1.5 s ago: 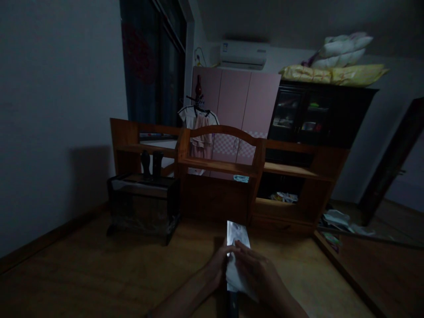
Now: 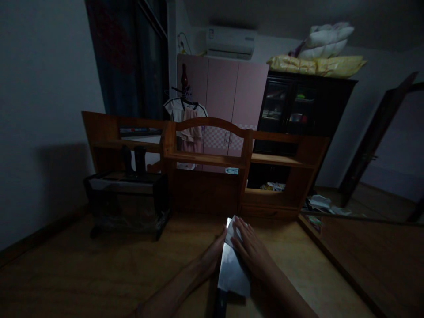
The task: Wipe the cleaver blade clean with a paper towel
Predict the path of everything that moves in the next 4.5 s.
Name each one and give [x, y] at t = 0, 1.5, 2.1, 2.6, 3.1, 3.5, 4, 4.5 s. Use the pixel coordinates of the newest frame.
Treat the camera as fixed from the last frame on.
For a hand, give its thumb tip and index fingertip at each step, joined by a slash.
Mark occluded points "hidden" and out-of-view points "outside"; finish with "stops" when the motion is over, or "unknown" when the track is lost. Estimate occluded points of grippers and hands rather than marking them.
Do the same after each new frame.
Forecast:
white paper towel: [233, 232] [232, 231] [237, 228] [234, 228] [233, 227] [233, 230] [237, 228] [226, 242]
right hand: [235, 241]/[235, 222] [237, 239]/[232, 224] [241, 237]/[235, 225] [238, 238]/[231, 223] [237, 240]/[228, 226] [238, 239]/[230, 227] [243, 237]/[237, 223] [231, 249]/[222, 232]

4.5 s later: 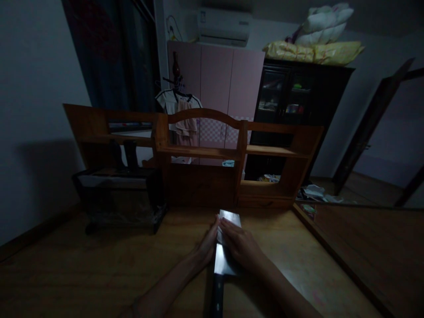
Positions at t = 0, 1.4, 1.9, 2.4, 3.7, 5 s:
white paper towel: [222, 231] [223, 233] [223, 234] [225, 237] [234, 244] [234, 221]
right hand: [227, 238]/[217, 222] [229, 240]/[218, 226] [233, 243]/[221, 235] [234, 243]/[229, 245] [237, 243]/[241, 254] [241, 229]/[231, 223]

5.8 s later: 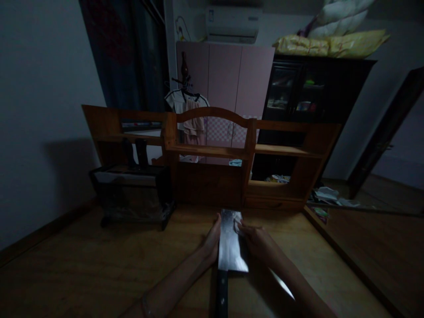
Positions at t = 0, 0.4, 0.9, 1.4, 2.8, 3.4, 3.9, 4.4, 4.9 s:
white paper towel: [237, 224] [237, 234] [238, 216] [239, 220] [228, 226] [233, 221] [237, 218] stops
right hand: [247, 234]/[235, 231] [244, 244]/[240, 246] [241, 234]/[236, 216] [237, 243]/[231, 221] [232, 247]/[233, 223] [233, 237]/[231, 219] [237, 229]/[235, 215] [240, 225]/[239, 214] [240, 227]/[235, 218]

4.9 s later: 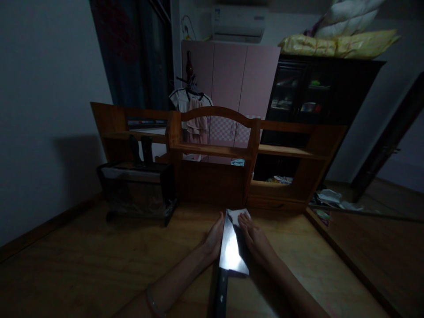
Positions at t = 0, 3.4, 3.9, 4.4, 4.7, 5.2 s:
white paper towel: [240, 217] [224, 215] [228, 234] [229, 236] [226, 221] [226, 214]
right hand: [241, 226]/[237, 217] [222, 228]/[217, 213] [234, 258]/[226, 233] [234, 258]/[227, 234] [227, 238]/[223, 219] [226, 225]/[223, 211]

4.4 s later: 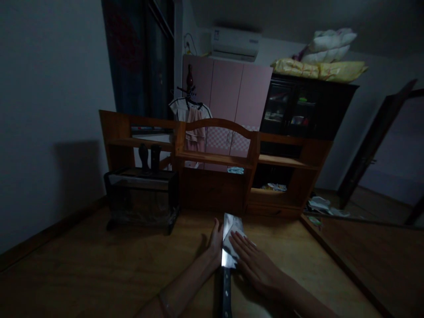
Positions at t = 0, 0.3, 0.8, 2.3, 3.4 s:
white paper towel: [235, 242] [231, 228] [230, 221] [233, 226] [231, 220]
right hand: [241, 263]/[233, 240] [232, 244]/[227, 225] [230, 232]/[226, 217] [237, 245]/[233, 226] [236, 229]/[231, 215]

